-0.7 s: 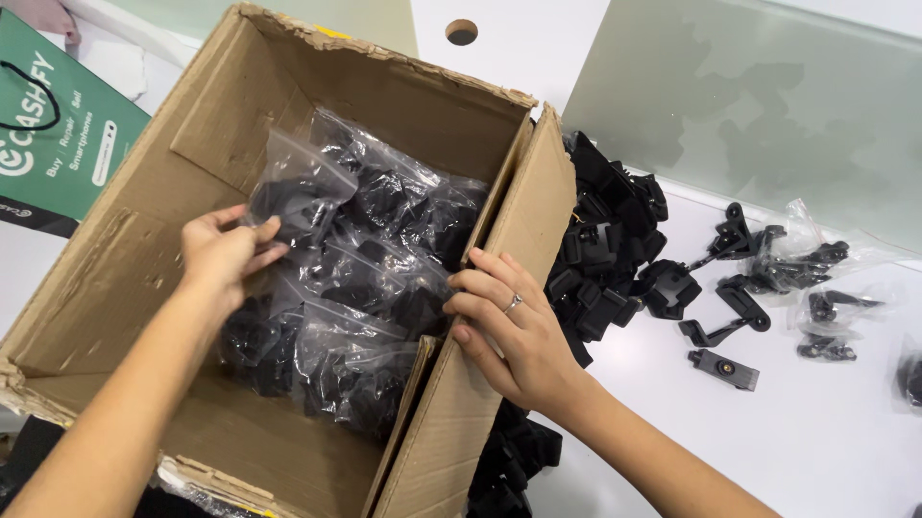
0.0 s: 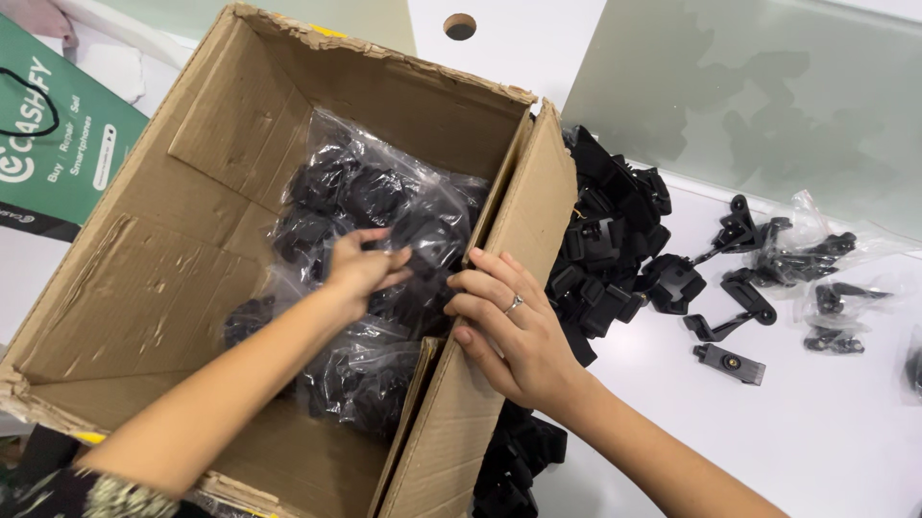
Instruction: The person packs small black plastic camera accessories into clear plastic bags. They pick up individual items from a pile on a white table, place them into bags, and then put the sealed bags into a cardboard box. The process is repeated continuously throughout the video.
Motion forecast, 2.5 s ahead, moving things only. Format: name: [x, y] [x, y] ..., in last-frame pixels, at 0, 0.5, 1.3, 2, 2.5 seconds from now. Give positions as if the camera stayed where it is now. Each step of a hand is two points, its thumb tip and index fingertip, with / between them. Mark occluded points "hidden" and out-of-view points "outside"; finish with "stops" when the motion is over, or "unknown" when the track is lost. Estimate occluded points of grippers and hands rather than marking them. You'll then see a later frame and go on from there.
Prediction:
clear plastic bag of black accessories: [425, 242] [445, 221] [451, 210] [447, 208] [439, 215]
left hand: [406, 251]/[390, 234] [468, 260]/[472, 211] [475, 218]/[488, 196] [454, 188]/[447, 174] [401, 226]/[364, 177]

